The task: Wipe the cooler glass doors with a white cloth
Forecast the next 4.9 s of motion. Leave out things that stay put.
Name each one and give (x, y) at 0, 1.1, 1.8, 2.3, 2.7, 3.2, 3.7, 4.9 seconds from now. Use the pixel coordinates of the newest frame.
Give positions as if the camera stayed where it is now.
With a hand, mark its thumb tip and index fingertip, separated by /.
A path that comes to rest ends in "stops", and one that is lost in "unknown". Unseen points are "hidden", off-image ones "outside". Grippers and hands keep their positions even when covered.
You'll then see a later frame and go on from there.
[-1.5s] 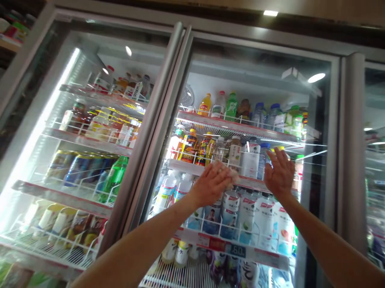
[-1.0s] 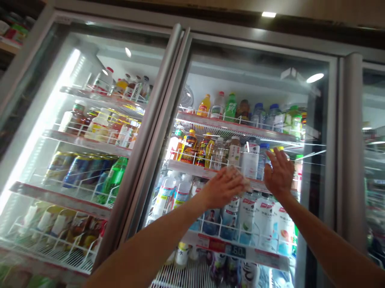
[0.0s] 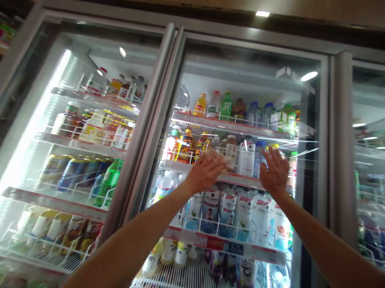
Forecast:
white cloth: (219, 159) (200, 156) (188, 138) (184, 144) (185, 152) (174, 151) (222, 160) hidden
left hand: (216, 174)/(224, 165) (203, 172)/(209, 160) (198, 152)/(200, 140) (194, 157)/(201, 145) (192, 169)/(197, 156) (181, 167)/(184, 153) (218, 168)/(225, 149) (200, 171)/(198, 151)
right hand: (261, 162)/(261, 151) (262, 163)/(261, 151) (262, 163)/(262, 151) (262, 163)/(262, 151) (265, 169)/(266, 156) (266, 169)/(266, 156) (257, 166)/(259, 151) unknown

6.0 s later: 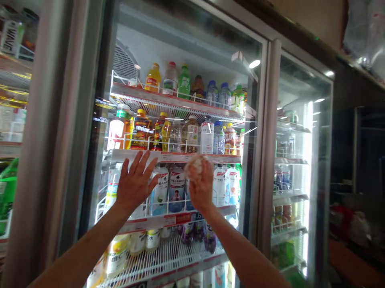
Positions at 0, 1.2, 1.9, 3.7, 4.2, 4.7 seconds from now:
white cloth: (196, 167) (221, 194) (204, 197) hidden hidden outside
left hand: (159, 176)/(159, 159) (155, 198)/(154, 182) unknown
right hand: (197, 179)/(195, 166) (216, 208)/(214, 196) (200, 213)/(197, 200) unknown

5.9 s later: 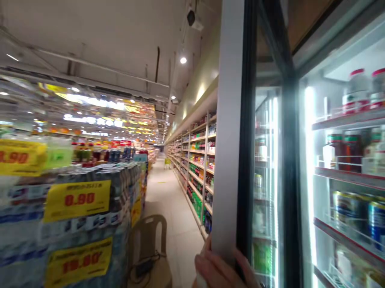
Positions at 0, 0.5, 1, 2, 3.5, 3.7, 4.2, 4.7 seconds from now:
white cloth: hidden (224, 145) (217, 143) (235, 126) (239, 175) (271, 171) (280, 182) (277, 188)
glass cooler door with metal frame: hidden (240, 175) (235, 172) (232, 173) (239, 187) (235, 185) (232, 188) (232, 187)

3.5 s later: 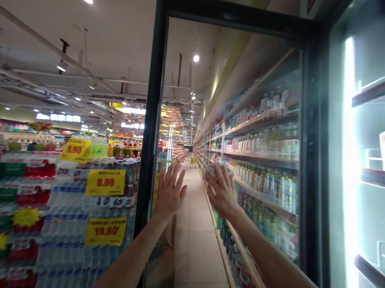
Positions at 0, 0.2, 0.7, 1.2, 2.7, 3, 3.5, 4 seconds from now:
white cloth: (217, 172) (266, 171) (284, 188) (276, 196) (188, 187) (173, 229) (209, 221) (234, 227)
glass cooler door with metal frame: (229, 188) (226, 186) (224, 189) (224, 189) (231, 196) (231, 195) (231, 195) (226, 196)
left hand: (185, 185)/(185, 170) (183, 187)/(184, 173) (182, 193)/(183, 179) (184, 203)/(184, 189) (165, 226)/(167, 209) (156, 250)/(160, 229) (165, 263)/(170, 242) (192, 243)/(195, 226)
right hand: (218, 183)/(215, 170) (248, 179)/(252, 167) (266, 191)/(270, 180) (256, 204)/(262, 190) (187, 209)/(176, 198) (176, 241)/(165, 235) (210, 239)/(198, 230) (231, 243)/(222, 230)

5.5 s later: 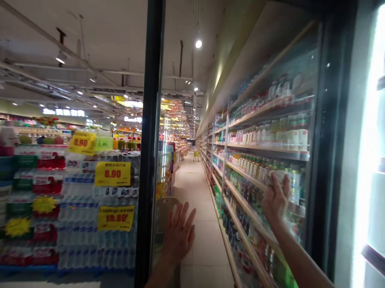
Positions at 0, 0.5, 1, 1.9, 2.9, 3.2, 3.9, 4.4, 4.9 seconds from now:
white cloth: (279, 181) (288, 183) (286, 177) (224, 178) (209, 163) (192, 138) (244, 145) (247, 146) (233, 160)
left hand: (192, 225)/(195, 211) (192, 227)/(195, 211) (191, 224)/(195, 210) (192, 226)/(195, 212) (216, 171)/(218, 158) (212, 149)/(210, 137) (242, 149)/(251, 147) (244, 150)/(252, 149) (232, 164)/(241, 162)
right hand: (264, 191)/(263, 177) (274, 189)/(279, 175) (274, 181)/(280, 168) (226, 189)/(217, 182) (243, 169)/(247, 153) (254, 168)/(264, 154) (257, 169)/(265, 154) (262, 169)/(268, 155) (261, 169)/(267, 155)

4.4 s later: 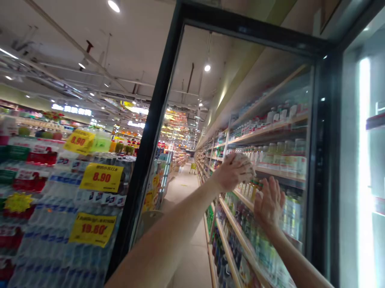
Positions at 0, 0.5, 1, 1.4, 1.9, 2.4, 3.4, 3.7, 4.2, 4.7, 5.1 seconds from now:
white cloth: (243, 166) (227, 179) (214, 176) (222, 203) (207, 195) (202, 181) (176, 152) (195, 186) (198, 175) (209, 154) (226, 176)
left hand: (239, 171)/(247, 170) (226, 184)/(235, 182) (212, 185)/(221, 181) (218, 207)/(226, 205) (204, 199)/(214, 197) (201, 193)/(209, 187) (192, 177)/(197, 165) (195, 200)/(204, 190) (197, 188)/(206, 183) (215, 171)/(221, 163) (222, 192)/(232, 187)

